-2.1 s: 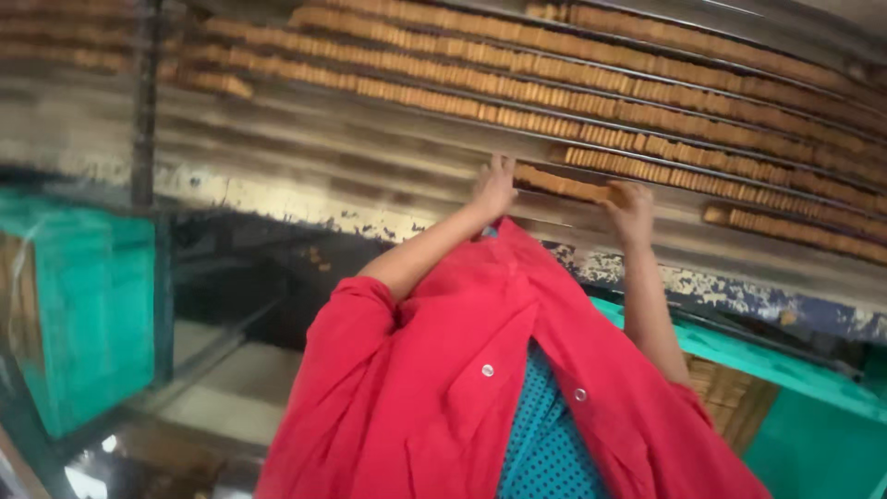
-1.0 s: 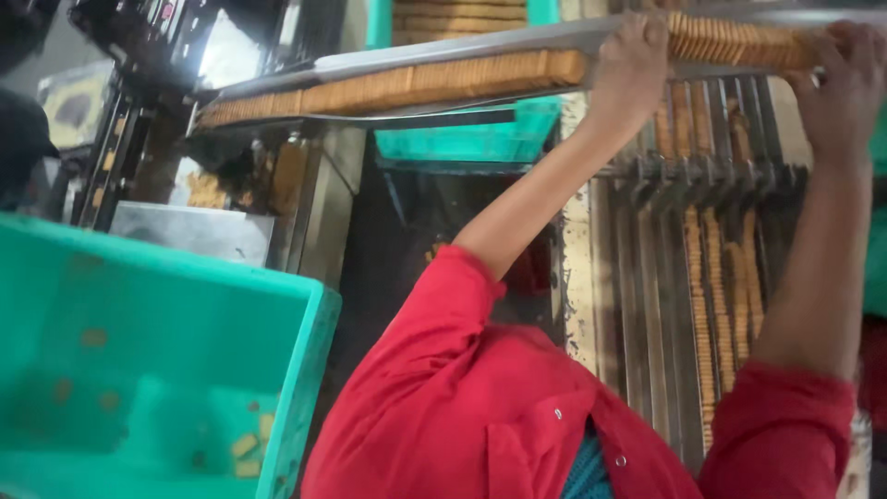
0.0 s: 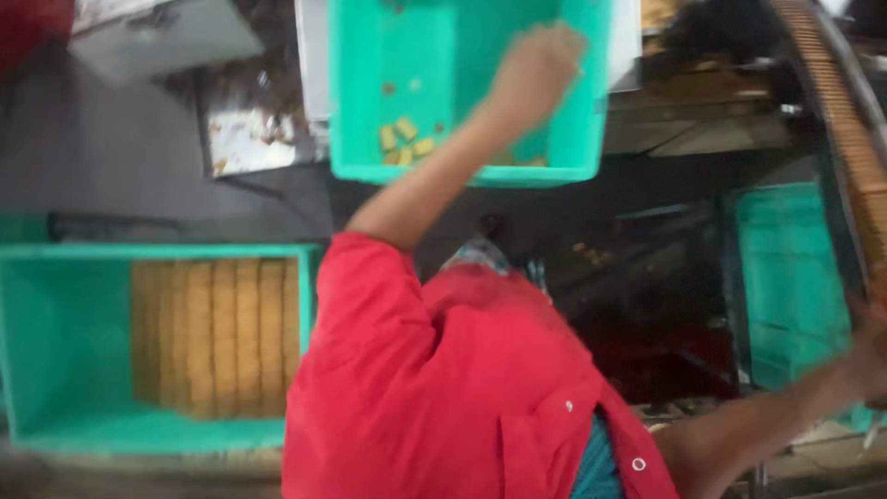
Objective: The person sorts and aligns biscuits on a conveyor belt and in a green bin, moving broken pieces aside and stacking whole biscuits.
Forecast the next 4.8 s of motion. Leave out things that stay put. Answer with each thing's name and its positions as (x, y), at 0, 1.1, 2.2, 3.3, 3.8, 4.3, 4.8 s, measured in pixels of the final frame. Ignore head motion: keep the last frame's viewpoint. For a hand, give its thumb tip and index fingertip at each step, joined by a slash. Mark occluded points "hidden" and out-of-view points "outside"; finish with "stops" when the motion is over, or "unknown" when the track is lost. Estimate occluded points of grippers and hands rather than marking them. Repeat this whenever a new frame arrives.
handful of loose biscuits: (406, 143) (431, 174) (480, 182) (657, 72) (847, 376) (876, 476) outside
left hand: (563, 71)/(567, 54) (418, 154)/(418, 148) (457, 190)/(460, 189) (649, 69)/(646, 49) (836, 411)/outside outside outside
right hand: (844, 294)/(876, 279) (451, 176)/(438, 167) (488, 186)/(494, 179) (659, 71)/(661, 51) (846, 395)/(872, 377) (877, 495)/outside outside

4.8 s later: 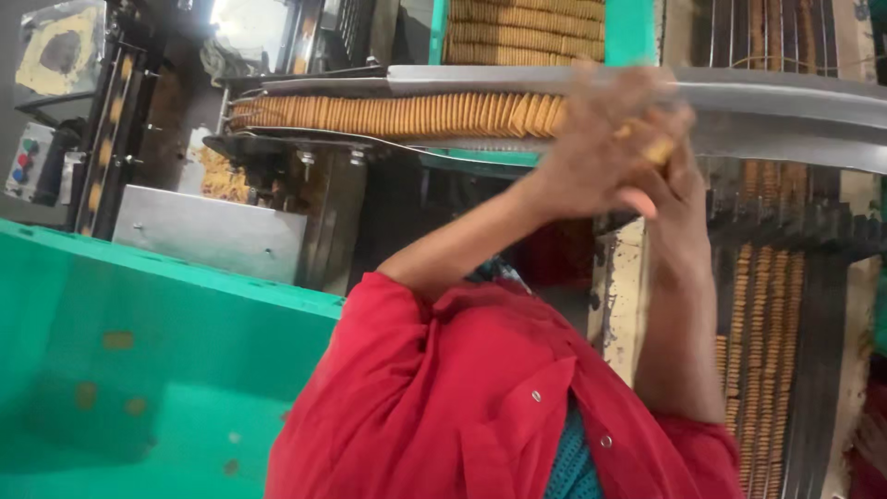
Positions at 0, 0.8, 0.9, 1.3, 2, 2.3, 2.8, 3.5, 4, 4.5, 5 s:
handful of loose biscuits: (651, 144) (532, 127) (532, 127) hidden hidden hidden hidden hidden hidden hidden hidden
row of biscuits: hidden hidden hidden outside outside outside outside outside (597, 134) (623, 134) hidden
left hand: (649, 213)/(680, 117) (649, 278)/(660, 265) (665, 321)/(682, 306) (667, 417)/(691, 392) (659, 424)/(695, 426) (644, 446)/(662, 441) (732, 441)/(756, 429) (774, 175)/(762, 112) (473, 107)/(430, 62) (581, 127)/(568, 92) (693, 429)/(722, 398)
right hand: (641, 162)/(659, 120) (607, 295)/(626, 277) (601, 344)/(610, 331) (625, 494)/(643, 497) outside outside outside outside (721, 167)/(736, 146) (674, 337)/(690, 321) outside

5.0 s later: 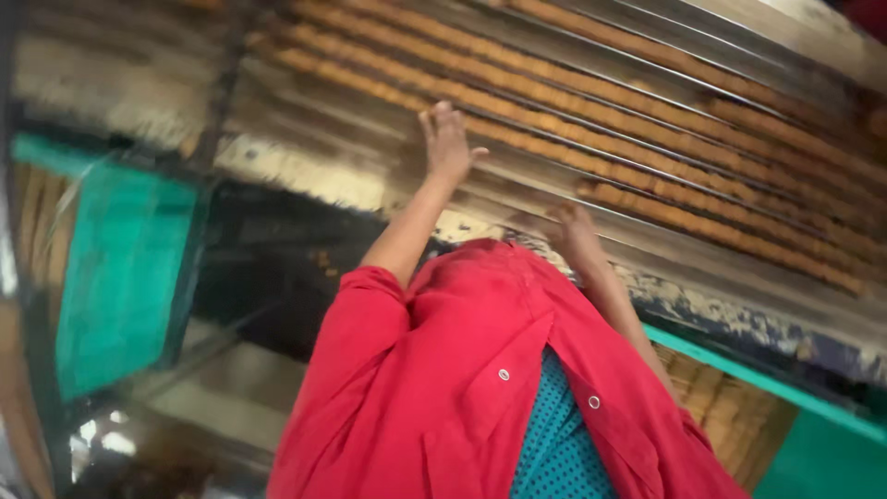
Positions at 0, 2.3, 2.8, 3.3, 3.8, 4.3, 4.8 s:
row of biscuits: (686, 222) outside outside hidden hidden hidden hidden
row of biscuits: hidden hidden hidden (580, 185) (590, 192) (565, 188) (522, 142)
left hand: (484, 146)/(457, 106) outside (82, 276)/(18, 289) (459, 169)/(436, 138) (496, 184)/(492, 146) (509, 187)/(508, 164) (468, 164)/(458, 133)
right hand: (551, 233)/(555, 209) outside (260, 204)/(246, 190) (550, 227)/(557, 203) (667, 226)/(679, 208) (608, 210)/(622, 193) (607, 159)/(618, 133)

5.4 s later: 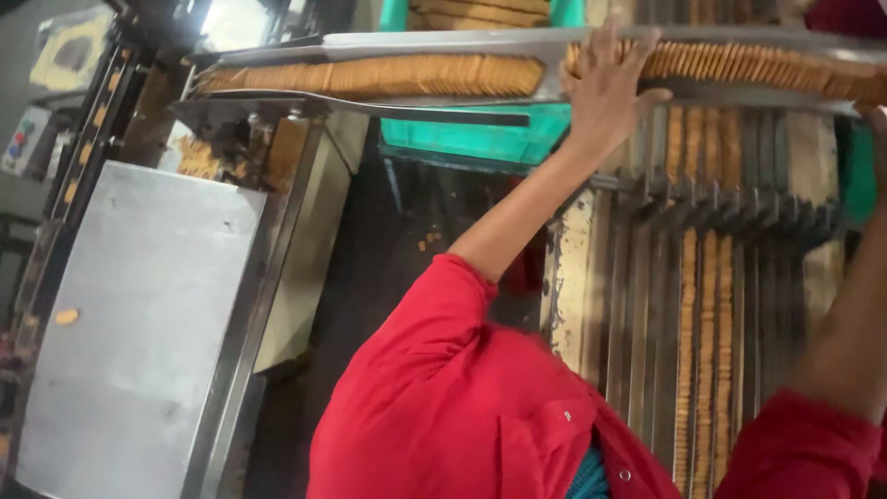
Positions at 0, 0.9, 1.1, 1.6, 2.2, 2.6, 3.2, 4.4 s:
row of biscuits: (735, 65) (633, 89) hidden hidden hidden hidden hidden hidden
row of biscuits: hidden hidden hidden outside outside outside outside (745, 68)
left hand: (672, 87)/(656, 24) (680, 328)/(702, 309) (629, 430)/(654, 426) outside outside outside outside (677, 79)/(662, 16)
right hand: (854, 110)/(873, 92) (624, 317)/(652, 308) (589, 450)/(612, 448) outside outside outside outside (838, 61)/(878, 29)

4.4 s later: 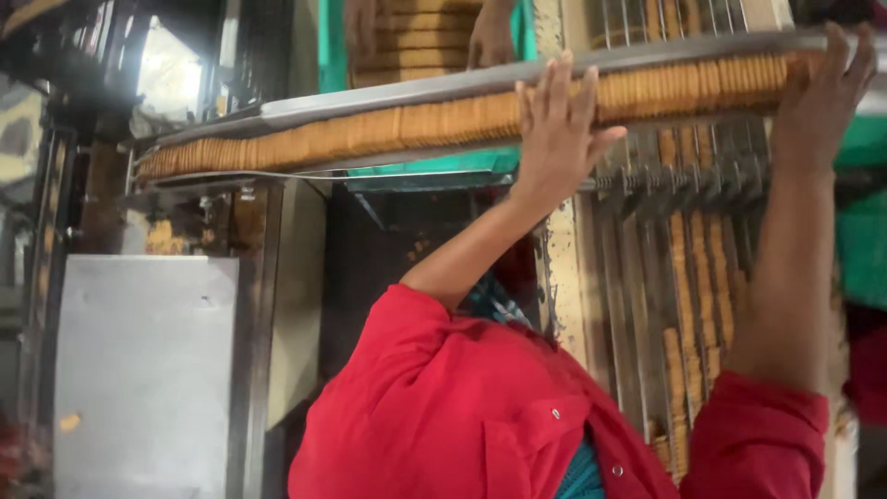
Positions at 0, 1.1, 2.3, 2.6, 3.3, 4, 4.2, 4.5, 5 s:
row of biscuits: (693, 86) (565, 39) hidden hidden hidden hidden hidden hidden hidden
row of biscuits: hidden (673, 478) (838, 218) (741, 77) (676, 96) hidden hidden hidden hidden
left hand: (622, 133)/(595, 71) (657, 453)/(682, 427) (755, 218)/(805, 188) (677, 99)/(697, 41) (635, 131)/(628, 62) (633, 410)/(643, 390) (640, 402)/(644, 383) (650, 410)/(654, 409) outside
right hand: (787, 75)/(824, 39) (672, 479)/(701, 475) (850, 265)/(884, 239) (776, 83)/(817, 34) (694, 456)/(638, 407) outside outside (639, 462)/(640, 457) outside

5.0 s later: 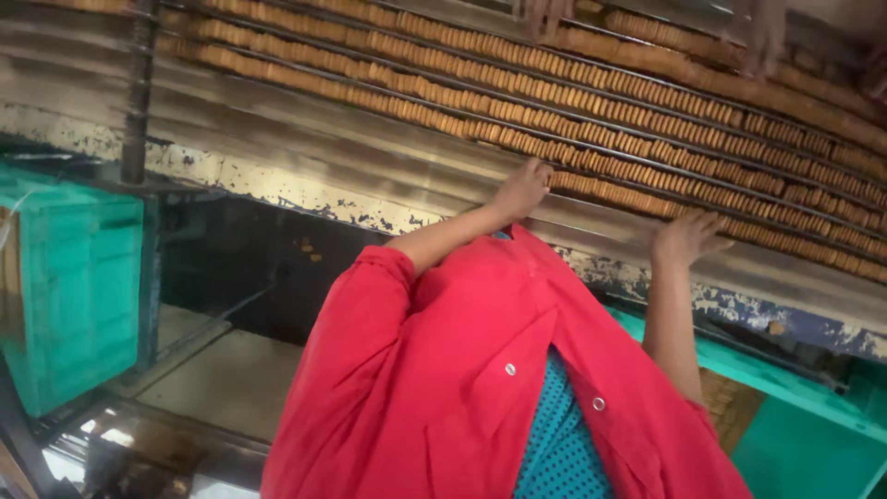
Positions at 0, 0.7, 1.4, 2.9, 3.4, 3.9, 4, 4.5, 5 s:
row of biscuits: (617, 197) (517, 204) (154, 121) outside hidden hidden hidden hidden hidden
row of biscuits: hidden hidden hidden hidden (620, 200) (649, 193) (685, 203) (592, 188) (557, 181)
left hand: (548, 189)/(548, 172) (493, 175)/(492, 147) (159, 149)/(116, 114) outside (451, 180)/(450, 143) (577, 214)/(583, 168) (595, 229)/(610, 182) (508, 184)/(503, 147) (518, 157)/(526, 135)
right hand: (677, 212)/(704, 197) (571, 161)/(577, 153) (290, 23)/outside (209, 193)/(192, 179) (484, 229)/(482, 216) (688, 217)/(731, 212) (720, 230)/(775, 226) (677, 204)/(704, 181) (586, 174)/(595, 157)

